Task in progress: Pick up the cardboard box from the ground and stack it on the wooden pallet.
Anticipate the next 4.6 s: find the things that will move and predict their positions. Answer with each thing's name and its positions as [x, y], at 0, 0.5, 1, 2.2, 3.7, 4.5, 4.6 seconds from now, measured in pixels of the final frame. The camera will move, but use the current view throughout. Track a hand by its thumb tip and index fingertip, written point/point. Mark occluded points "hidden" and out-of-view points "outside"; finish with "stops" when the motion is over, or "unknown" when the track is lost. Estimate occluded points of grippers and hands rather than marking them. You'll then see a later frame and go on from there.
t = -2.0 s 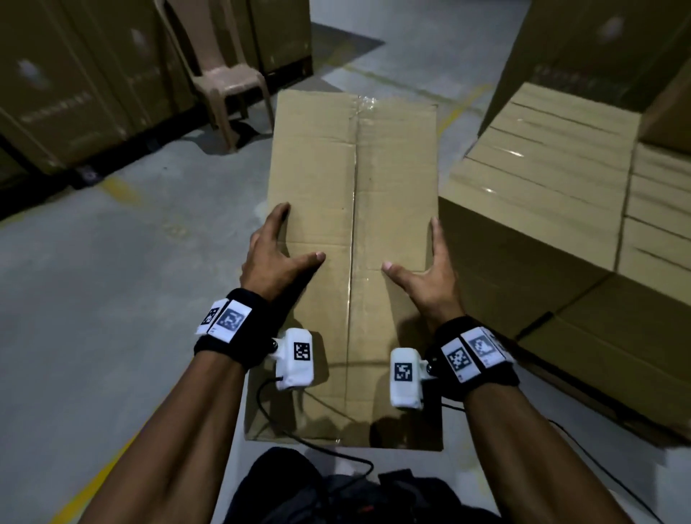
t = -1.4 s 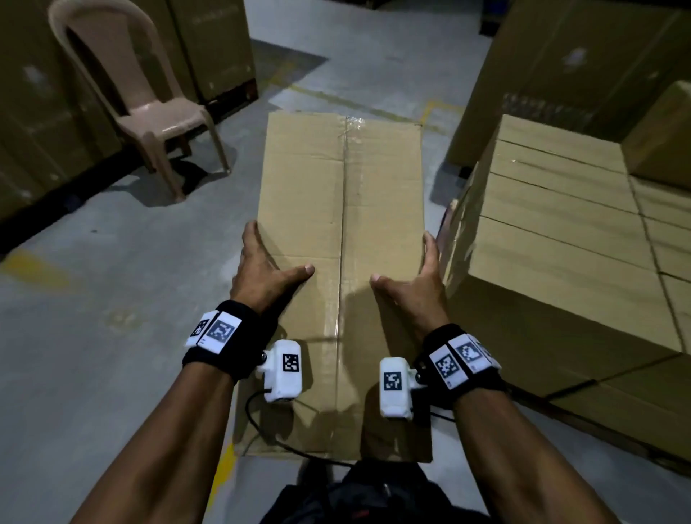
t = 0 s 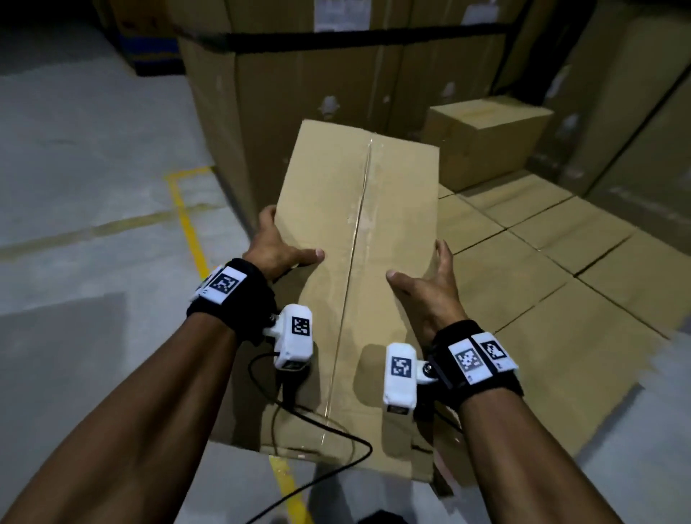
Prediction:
cardboard box with clear tape: [351, 286] [393, 236] [429, 197] [468, 178] [490, 156] [479, 140] [480, 140]
left hand: [323, 250]/[280, 208] [379, 197]/[354, 165] [426, 162]/[411, 142] [470, 148]/[471, 137] [472, 118]/[476, 116] [470, 144]/[487, 126] [477, 138]/[489, 125]
right hand: [386, 274]/[437, 234] [427, 224]/[480, 208] [461, 187]/[506, 181] [497, 169]/[536, 175] [506, 148]/[530, 154] [434, 168]/[469, 153] [434, 168]/[470, 153]

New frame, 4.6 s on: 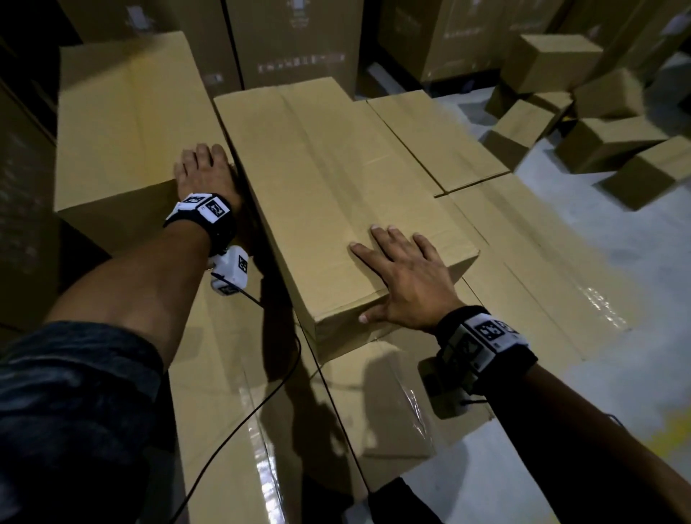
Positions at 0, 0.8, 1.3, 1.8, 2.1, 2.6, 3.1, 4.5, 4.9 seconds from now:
cardboard box with clear tape: [337, 205] [325, 184] [311, 151] [308, 144] [302, 137] [297, 127] [294, 121] stops
left hand: [229, 182]/[209, 146] [228, 192]/[217, 145] [224, 191]/[218, 141] [222, 193]/[218, 140] [222, 194]/[218, 138] [223, 198]/[219, 138] [230, 193]/[217, 138] [268, 204]/[246, 172] [347, 296]/[330, 280]
right hand: [356, 317]/[352, 237] [334, 273]/[327, 206] [307, 223]/[301, 165] [304, 211]/[314, 172] [300, 203]/[309, 166] [292, 187]/[297, 149] [286, 176]/[291, 136] [327, 190]/[320, 155] [420, 280]/[424, 264]

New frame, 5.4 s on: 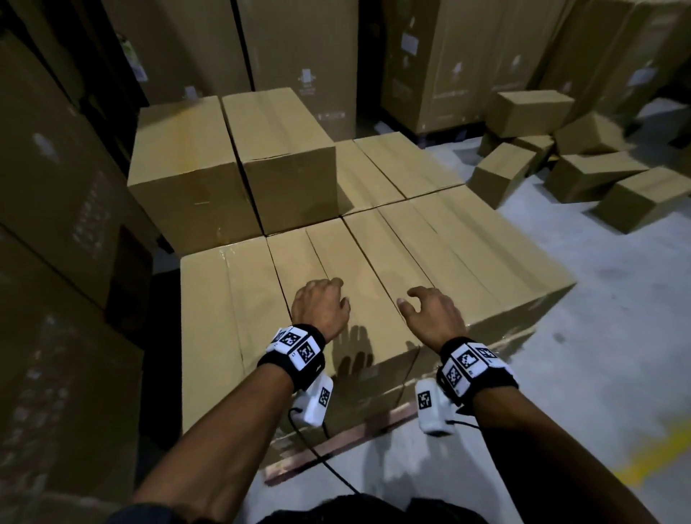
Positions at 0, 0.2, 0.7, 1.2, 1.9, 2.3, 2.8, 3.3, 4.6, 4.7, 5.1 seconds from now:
cardboard box with yellowish tape: [192, 171] [192, 171] [192, 171] [192, 171] [194, 167] [215, 173] [223, 180] [225, 180] [214, 172] stops
left hand: [346, 297]/[339, 285] [360, 310]/[349, 297] [332, 331]/[316, 318] [209, 258]/[200, 252] [142, 174]/[127, 174] [144, 163]/[131, 164] [166, 147]/[144, 156] [165, 151]/[132, 146] [164, 157]/[131, 152] stops
right hand: [402, 300]/[411, 293] [417, 312]/[423, 303] [394, 321]/[395, 307] [266, 242]/[276, 235] [226, 171]/[240, 171] [214, 152]/[237, 154] [207, 139]/[228, 141] [207, 141]/[232, 138] [225, 145]/[226, 150] [225, 148]/[225, 150] [240, 171]/[246, 151]

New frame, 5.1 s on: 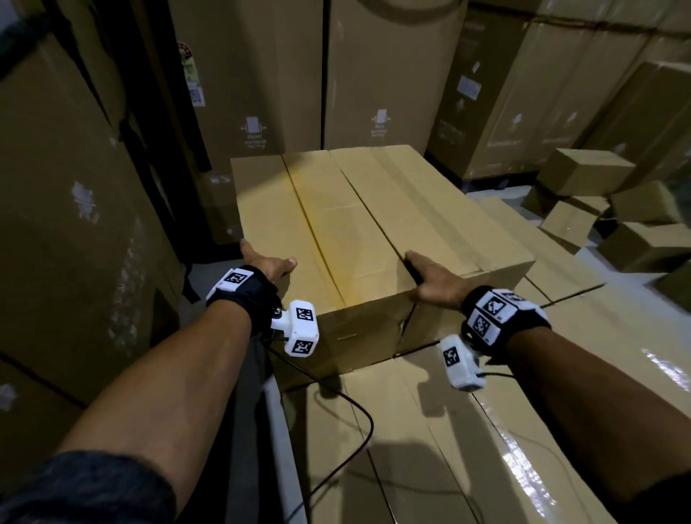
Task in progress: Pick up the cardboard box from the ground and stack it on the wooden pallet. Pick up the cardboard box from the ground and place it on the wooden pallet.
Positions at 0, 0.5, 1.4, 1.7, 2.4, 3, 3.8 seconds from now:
cardboard box with yellowish tape: [316, 251] [316, 252] [313, 264] [313, 264] hidden hidden hidden
left hand: [290, 259]/[237, 241] [309, 285]/[285, 266] outside outside outside outside outside
right hand: [409, 293]/[408, 256] [407, 314]/[415, 266] outside outside outside outside outside

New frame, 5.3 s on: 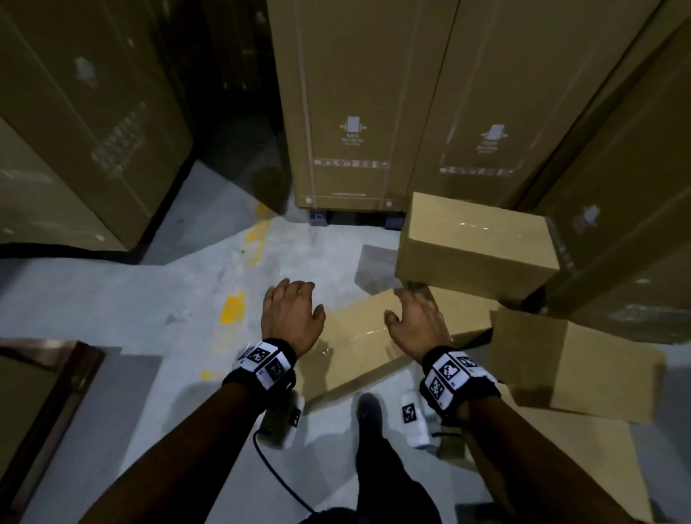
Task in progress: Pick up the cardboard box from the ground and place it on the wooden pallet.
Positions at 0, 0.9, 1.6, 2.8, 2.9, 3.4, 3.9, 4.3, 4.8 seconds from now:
dented cardboard box with clear tape: [475, 246] [475, 246] [475, 246] [466, 246] [466, 248] [464, 247] [465, 235] [380, 240] [190, 283]
left hand: [319, 299]/[309, 277] [293, 185]/[294, 177] [332, 159]/[343, 154] [479, 211]/[491, 206] [479, 214]/[493, 208] [478, 214]/[496, 204] [478, 192]/[509, 181] [393, 187]/[445, 180] [206, 225]/[253, 240]
right hand: [389, 308]/[397, 287] [334, 201]/[349, 201] [356, 192]/[372, 204] [474, 232]/[488, 261] [475, 232]/[488, 262] [473, 233]/[488, 259] [463, 198]/[476, 229] [348, 188]/[331, 210] [151, 217]/[56, 227]

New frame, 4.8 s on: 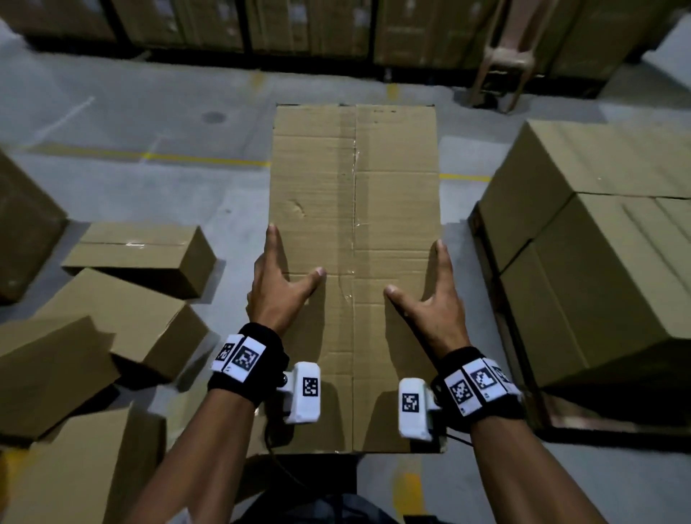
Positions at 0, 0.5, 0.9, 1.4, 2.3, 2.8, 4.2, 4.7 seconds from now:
dented cardboard box with clear tape: [354, 272] [408, 181] [432, 129] [445, 66] [506, 44] [570, 42] [651, 82] [663, 105]
left hand: [326, 263]/[271, 219] [388, 157]/[356, 128] [421, 101]/[397, 76] [439, 41]/[418, 20] [500, 18]/[496, 2] [571, 13]/outside outside outside
right hand: [392, 284]/[448, 236] [434, 176]/[476, 146] [454, 120]/[491, 96] [467, 53]/[494, 35] [515, 32]/[544, 24] [579, 26]/[611, 22] [659, 41]/[664, 51] [676, 66]/[672, 74]

